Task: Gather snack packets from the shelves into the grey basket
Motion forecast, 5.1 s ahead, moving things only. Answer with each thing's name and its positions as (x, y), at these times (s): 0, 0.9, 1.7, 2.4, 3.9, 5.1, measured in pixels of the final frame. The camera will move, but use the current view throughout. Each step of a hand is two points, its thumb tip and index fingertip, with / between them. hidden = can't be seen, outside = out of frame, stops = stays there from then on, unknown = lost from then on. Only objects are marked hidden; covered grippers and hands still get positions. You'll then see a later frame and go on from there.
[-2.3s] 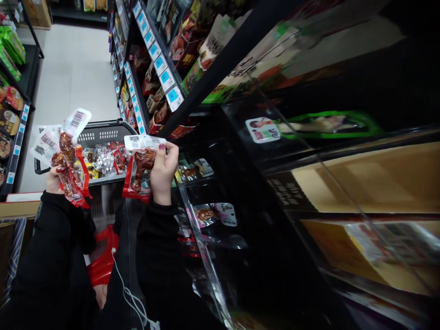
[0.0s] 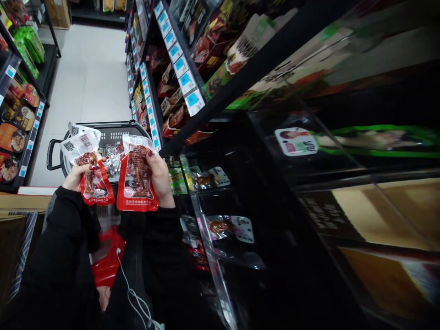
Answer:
red and white duck leg packet: (138, 173) (137, 171) (140, 162) (162, 165) (123, 154) (134, 156)
bunch of red and white snack packets: (89, 167) (89, 167) (90, 166) (91, 167) (86, 156) (89, 157)
left hand: (95, 167)/(99, 157) (95, 168)/(98, 157) (96, 168)/(100, 158) (96, 168)/(100, 158) (89, 149)/(93, 152) (82, 152)/(97, 151)
right hand: (147, 150)/(136, 148) (147, 161)/(136, 152) (155, 153)/(143, 148) (173, 144)/(173, 154) (138, 149)/(139, 159) (152, 150)/(146, 157)

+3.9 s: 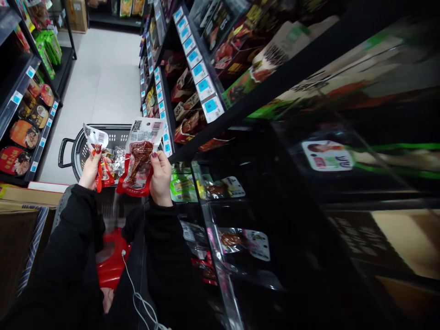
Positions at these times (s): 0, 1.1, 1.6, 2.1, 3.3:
red and white duck leg packet: (141, 157) (151, 160) (146, 161) stops
bunch of red and white snack packets: (98, 156) (101, 157) (101, 159) (119, 160) (111, 153)
left hand: (102, 149)/(105, 152) (95, 152)/(110, 151) (92, 151)/(105, 149) (120, 159)/(116, 148) (112, 157)/(123, 151)
right hand: (152, 152)/(152, 162) (166, 154)/(159, 161) (165, 155)/(164, 156) (120, 164)/(121, 161) (126, 164)/(129, 158)

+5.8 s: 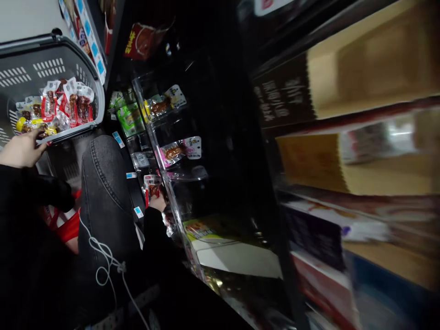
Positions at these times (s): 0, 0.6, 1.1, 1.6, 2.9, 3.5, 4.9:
red and white duck leg packet: (152, 187) (104, 165) outside (17, 121) (76, 92) (75, 96) (50, 100)
red and white duck leg packet: hidden (99, 171) outside (10, 148) (14, 142) stops
right hand: (155, 195)/(156, 194) (118, 186)/(113, 175) (2, 152)/outside (30, 123)/(42, 129) (58, 113)/(63, 119) (57, 113)/(64, 118) (64, 105)/(61, 110)

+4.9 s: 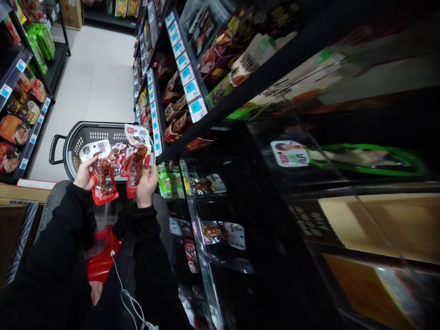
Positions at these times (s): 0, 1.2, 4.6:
red and white duck leg packet: (137, 159) (114, 167) hidden
red and white duck leg packet: (100, 172) (99, 162) hidden
stack of green snack packets: (170, 182) (170, 182) (152, 204)
left hand: (98, 156)/(110, 150) (104, 154)/(103, 153) (126, 175)/(127, 172)
right hand: (145, 165)/(141, 167) (111, 171)/(108, 167) (146, 193)/(141, 196)

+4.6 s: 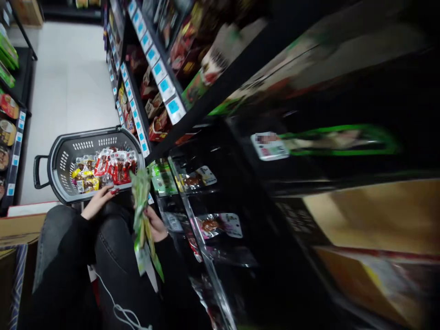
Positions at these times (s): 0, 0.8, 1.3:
stack of green snack packets: (144, 223) (112, 311) (120, 304)
left hand: (113, 193)/(115, 186) (105, 268)/(100, 248) (110, 276)/(107, 255)
right hand: (138, 206)/(134, 208) (121, 317)/(134, 288) (123, 282)/(139, 266)

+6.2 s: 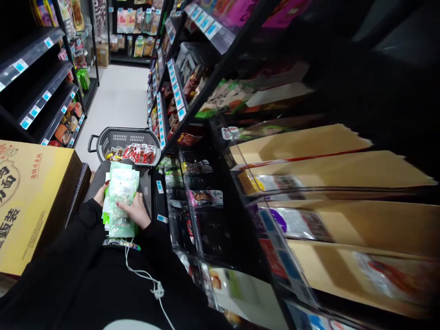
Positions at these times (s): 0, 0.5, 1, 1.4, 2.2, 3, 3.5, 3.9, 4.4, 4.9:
pale green translucent snack packet: (123, 202) (120, 204) (123, 208) (144, 191) (153, 185) (129, 152) stops
pale green translucent snack packet: hidden hidden (113, 198) (118, 198) (116, 199) (118, 203) (118, 203) (139, 190) (144, 189) (146, 191)

